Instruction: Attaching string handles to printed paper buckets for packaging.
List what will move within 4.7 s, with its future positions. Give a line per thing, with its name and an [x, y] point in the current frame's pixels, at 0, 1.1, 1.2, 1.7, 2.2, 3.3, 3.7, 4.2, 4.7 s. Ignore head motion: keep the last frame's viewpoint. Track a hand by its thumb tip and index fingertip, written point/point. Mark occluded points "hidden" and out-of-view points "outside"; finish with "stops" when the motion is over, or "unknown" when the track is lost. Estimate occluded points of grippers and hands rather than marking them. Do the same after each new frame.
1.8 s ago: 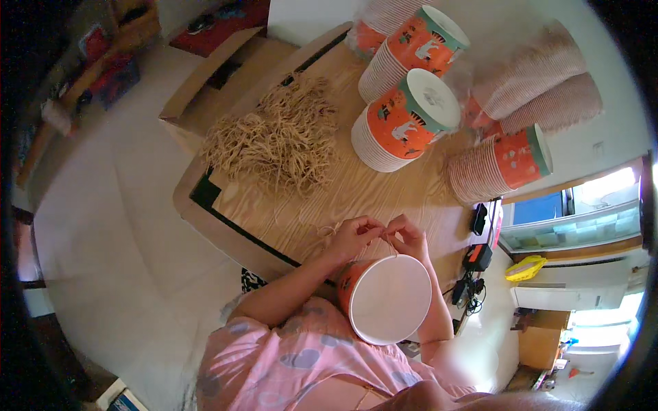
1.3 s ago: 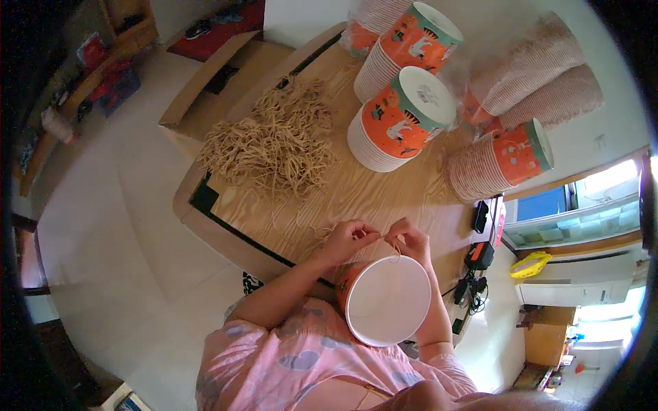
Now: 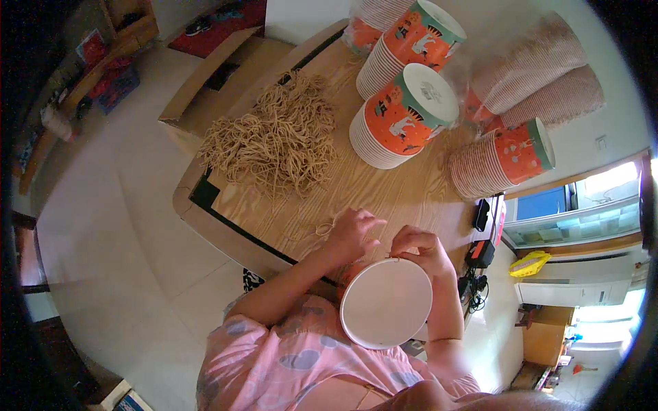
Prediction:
orange printed paper bucket: [385, 300] [387, 296] [388, 298] [384, 290] [399, 249] [375, 279] stops
tan string handle: [360, 238] [381, 242] [382, 242] [396, 246] [361, 229] [389, 257] [382, 273] [383, 280] [370, 285]
left hand: [375, 234]/[374, 225] [390, 246]/[390, 242] [390, 245]/[389, 242] [390, 243]/[387, 240] [344, 212]/[346, 208] [379, 282]/[383, 274] [373, 277]/[380, 270] [377, 282]/[385, 276] [295, 282]/[293, 281]
right hand: [395, 260]/[393, 255] [405, 266]/[404, 261] [407, 265]/[406, 262] [420, 253]/[412, 246] [402, 309]/[395, 296] [391, 291]/[401, 270] [382, 291]/[390, 268] [385, 287]/[389, 273] [397, 270]/[402, 264]

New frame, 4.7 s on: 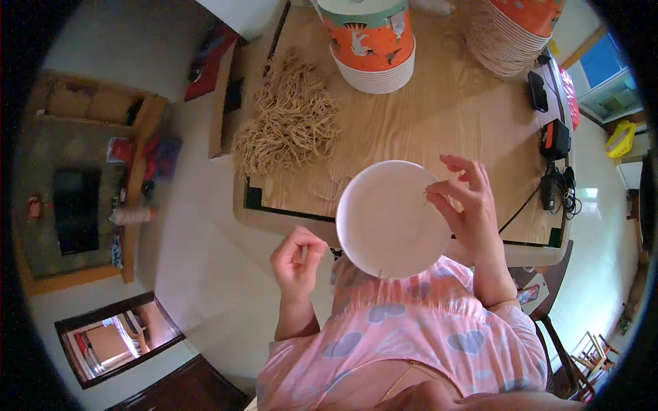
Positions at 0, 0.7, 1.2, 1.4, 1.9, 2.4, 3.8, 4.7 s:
orange printed paper bucket: [394, 219] [393, 197] [398, 207] stops
tan string handle: [406, 224] [414, 200] [388, 221] [409, 196] [411, 186] [414, 175] [378, 223] [378, 225]
left hand: [325, 245]/[321, 245] [374, 253]/[373, 250] [412, 227]/[407, 184] [408, 201]/[405, 188] [408, 191]/[409, 157] [417, 176]/[415, 166] [408, 169]/[404, 166] [407, 168]/[404, 166]
right hand: [434, 197]/[437, 189] [437, 186]/[440, 182] [413, 210]/[413, 202] [433, 198]/[431, 190] [428, 182]/[427, 175] [429, 178]/[429, 169] [425, 158]/[421, 154] [423, 159]/[415, 155]

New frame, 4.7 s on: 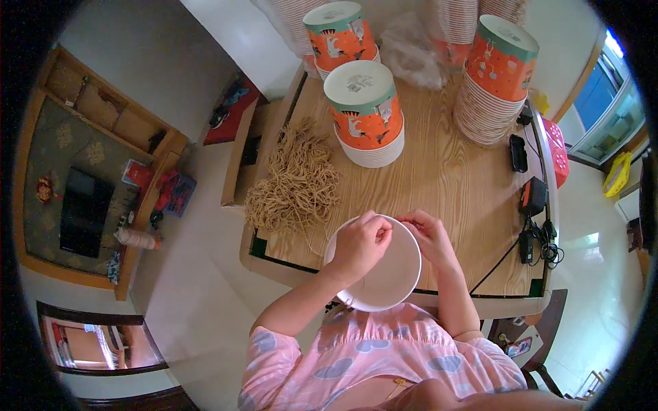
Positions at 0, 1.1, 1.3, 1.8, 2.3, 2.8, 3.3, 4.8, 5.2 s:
orange printed paper bucket: [376, 265] [375, 266] [375, 272] [380, 280] [388, 284] [395, 288] [399, 271] [403, 269] [398, 270]
tan string handle: [361, 278] [366, 265] [369, 270] [377, 277] [391, 254] [400, 265] [393, 234] [400, 235] [394, 234]
left hand: [388, 232]/[385, 230] [385, 220]/[379, 214] [383, 229]/[376, 224] [382, 238]/[374, 234] [381, 241]/[376, 237] [395, 235]/[397, 234] [393, 223]/[394, 222] [393, 222]/[392, 225] [383, 221]/[384, 220]
right hand: [403, 224]/[397, 221] [411, 210]/[408, 213] [409, 211]/[405, 211] [401, 227]/[397, 227] [400, 221]/[398, 221] [392, 221]/[391, 216] [386, 218]/[372, 206] [391, 211]/[398, 214] [390, 211]/[391, 210]

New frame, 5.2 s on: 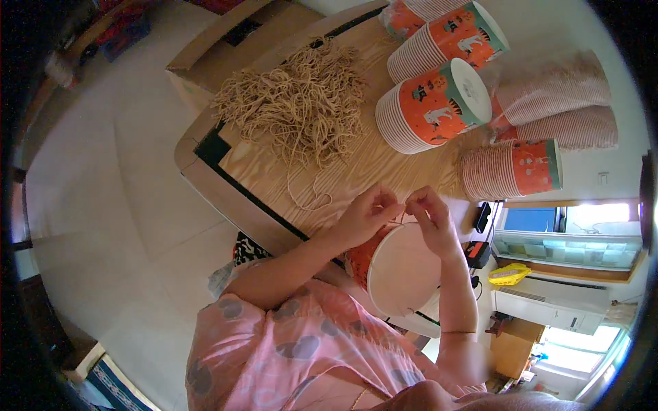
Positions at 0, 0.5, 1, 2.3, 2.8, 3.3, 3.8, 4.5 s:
tan string handle: [401, 228] [402, 224] [402, 227] [380, 251] stops
left hand: [400, 211]/[396, 209] [387, 221]/[403, 216] [397, 223]/[400, 216] [391, 213]/[394, 210] [387, 210]/[390, 207] [390, 214]/[389, 208] [369, 203]/[368, 199] [381, 218]/[382, 206]
right hand: [411, 207]/[410, 205] [406, 210]/[402, 207] [409, 210]/[407, 207] [407, 224]/[406, 211] [402, 216]/[403, 214] [401, 216]/[402, 211] [406, 212]/[402, 209] [391, 218]/[391, 217]

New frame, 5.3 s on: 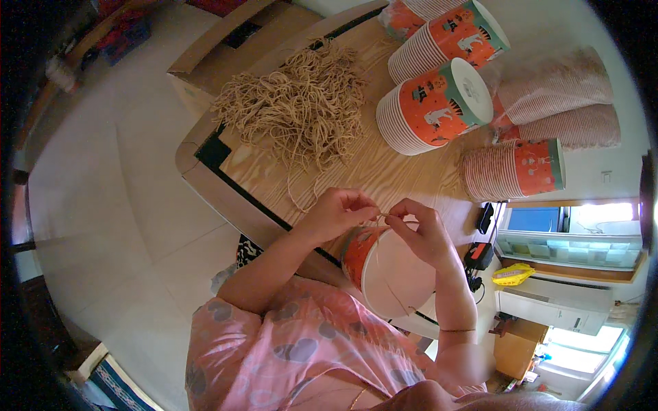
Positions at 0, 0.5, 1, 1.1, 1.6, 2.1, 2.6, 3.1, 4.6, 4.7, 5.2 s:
tan string handle: [376, 254] [377, 254] [376, 255] [380, 255] [385, 249] [388, 254] [388, 256] [389, 256] [391, 254] [392, 255] [397, 251]
left hand: [374, 211]/[376, 212] [379, 213]/[383, 205] [379, 220]/[377, 213] [376, 219]/[374, 211] [372, 218]/[371, 213] [372, 210]/[375, 204] [378, 203]/[375, 198] [384, 218]/[386, 204] [377, 210]/[375, 207] [376, 207]/[374, 202] [383, 213]/[380, 212]
right hand: [392, 220]/[392, 219] [392, 220]/[391, 218] [392, 220]/[391, 218] [392, 220]/[391, 218] [395, 219]/[395, 216] [392, 219]/[391, 216] [392, 219]/[392, 216] [393, 217]/[392, 214] [393, 214]/[392, 211] [393, 214]/[393, 211] [392, 208]/[391, 203]

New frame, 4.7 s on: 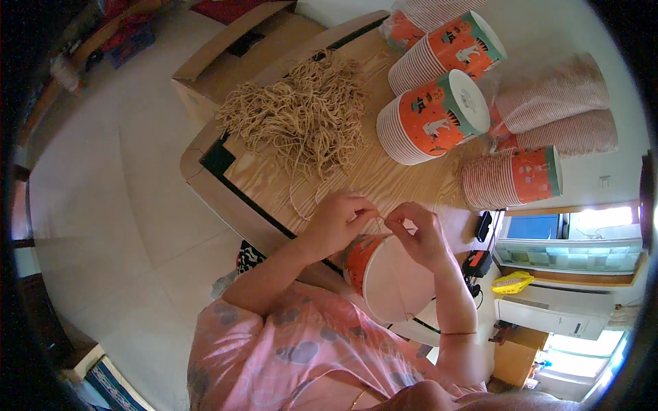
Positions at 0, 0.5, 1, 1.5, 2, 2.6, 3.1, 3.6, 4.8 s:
orange printed paper bucket: [391, 276] [393, 275] [396, 275] [394, 274] [385, 278] [385, 279] [384, 281] [379, 286] [385, 262]
tan string handle: [391, 261] [395, 257] [393, 259] [393, 257] [385, 261] [383, 262] [384, 263] [377, 271] [394, 259]
left hand: [376, 215]/[374, 210] [382, 220]/[380, 220] [371, 216]/[371, 217] [378, 217]/[377, 213] [385, 217]/[384, 211] [384, 220]/[382, 214] [380, 213]/[377, 208] [380, 225]/[381, 219] [345, 200]/[344, 194]
right hand: [391, 222]/[391, 218] [391, 216]/[390, 211] [397, 218]/[397, 216] [398, 219]/[396, 217] [392, 227]/[394, 221] [391, 227]/[394, 223] [395, 236]/[396, 233] [393, 242]/[394, 240] [426, 249]/[427, 242]

